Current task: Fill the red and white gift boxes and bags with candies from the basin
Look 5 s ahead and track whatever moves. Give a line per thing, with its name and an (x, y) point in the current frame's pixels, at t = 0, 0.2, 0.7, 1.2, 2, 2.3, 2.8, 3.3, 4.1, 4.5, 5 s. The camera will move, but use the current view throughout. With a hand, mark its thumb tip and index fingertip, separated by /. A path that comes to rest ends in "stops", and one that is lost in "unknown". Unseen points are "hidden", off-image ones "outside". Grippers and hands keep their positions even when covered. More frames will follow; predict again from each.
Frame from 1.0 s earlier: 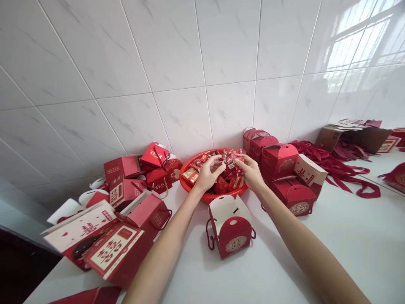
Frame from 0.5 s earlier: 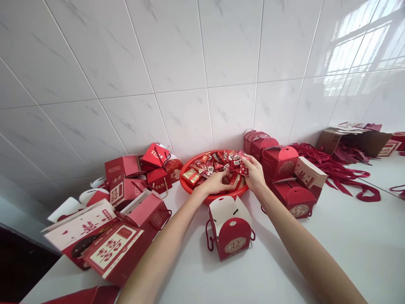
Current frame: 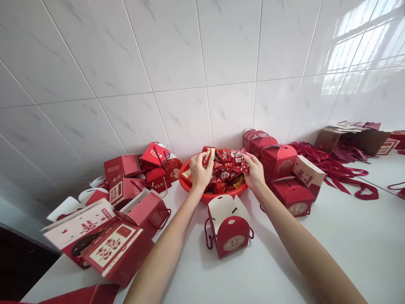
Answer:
handful of red wrapped candies: (239, 161) (239, 162) (238, 162) (237, 163) (236, 161) (232, 162) (227, 166) (229, 179) (219, 207) (225, 217) (225, 217)
red and gold snack packet: (208, 157) (199, 159) stops
small orange-red wrapped candy: hidden hidden hidden hidden (218, 166) (218, 165) (218, 168) (218, 203) hidden hidden hidden
left hand: (210, 161)/(212, 157) (226, 183)/(231, 185) (230, 194)/(235, 194) (228, 194)/(235, 197) (219, 168)/(215, 171) (218, 168)/(215, 171) (223, 173)/(224, 168) (224, 209)/(216, 209) (213, 227)/(216, 206) unknown
right hand: (242, 154)/(244, 153) (242, 155)/(244, 153) (240, 155)/(242, 154) (239, 156)/(241, 154) (239, 155)/(241, 154) (234, 158)/(235, 156) (228, 161)/(229, 160) (230, 177)/(226, 177) (219, 196)/(219, 205) (222, 195)/(219, 201) (233, 220)/(237, 216)

